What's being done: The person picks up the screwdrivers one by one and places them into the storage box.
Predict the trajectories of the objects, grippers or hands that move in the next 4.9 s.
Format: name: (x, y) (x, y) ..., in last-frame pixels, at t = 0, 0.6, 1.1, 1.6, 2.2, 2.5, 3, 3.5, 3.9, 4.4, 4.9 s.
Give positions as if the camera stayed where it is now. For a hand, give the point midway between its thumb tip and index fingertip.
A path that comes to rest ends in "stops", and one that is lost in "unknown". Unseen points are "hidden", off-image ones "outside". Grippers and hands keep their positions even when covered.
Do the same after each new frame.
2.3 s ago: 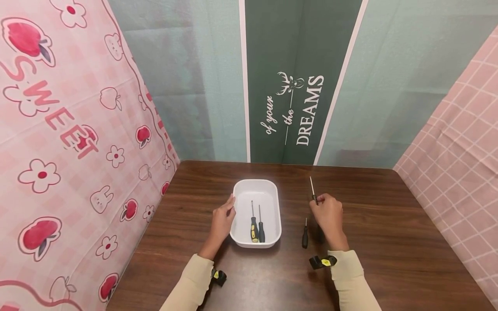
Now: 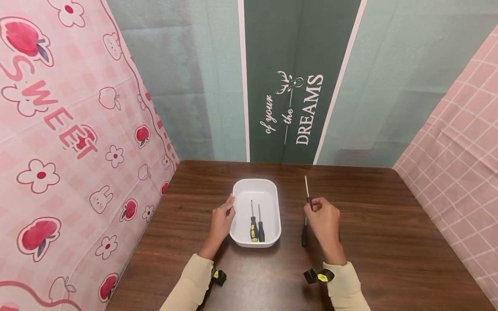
long black-handled screwdriver: (309, 197) (307, 197) (303, 199) (301, 200) (297, 201) (293, 202) (288, 204) (280, 206) (279, 207) (274, 208) (269, 210)
right hand: (317, 207) (315, 207) (311, 208) (309, 209) (304, 211) (300, 213) (295, 214) (289, 216) (286, 217) (281, 218) (275, 220)

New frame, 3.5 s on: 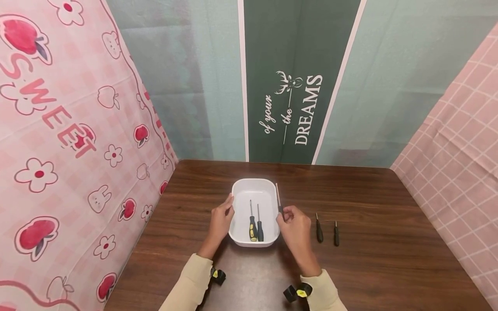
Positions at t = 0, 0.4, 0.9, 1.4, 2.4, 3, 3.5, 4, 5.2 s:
long black-handled screwdriver: (279, 206) (278, 207) (273, 207) (268, 210) (260, 211) (257, 212) (256, 211) (254, 210) (250, 210)
right hand: (288, 215) (285, 216) (280, 217) (274, 219) (266, 221) (263, 221) (262, 221) (260, 220) (256, 220)

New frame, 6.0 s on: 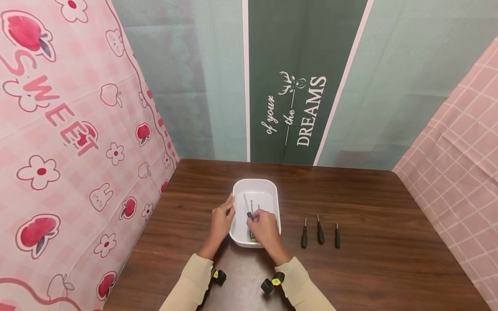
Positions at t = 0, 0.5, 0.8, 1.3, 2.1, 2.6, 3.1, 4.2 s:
long black-handled screwdriver: (249, 213) (248, 214) (247, 214) (247, 214) (241, 224) stops

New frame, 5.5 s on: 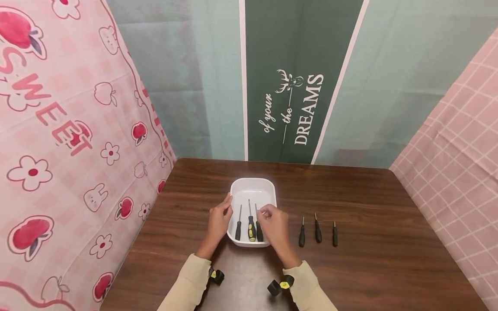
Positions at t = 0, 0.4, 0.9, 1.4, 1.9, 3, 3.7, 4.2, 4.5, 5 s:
right hand: (264, 215) (274, 215) (282, 216) (287, 218) (296, 220) (306, 227) (309, 229) stops

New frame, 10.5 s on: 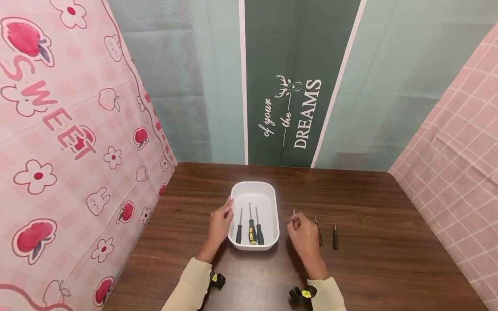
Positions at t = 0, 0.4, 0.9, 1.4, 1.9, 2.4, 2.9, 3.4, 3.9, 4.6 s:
short black-handled screwdriver: (294, 223) (291, 221) (286, 220) (281, 219) (279, 218) (276, 217) (273, 216) (270, 217) (266, 218) hidden
right hand: (298, 225) (295, 222) (289, 220) (284, 220) (281, 219) (278, 218) (275, 219) (271, 220) (269, 221) (266, 223)

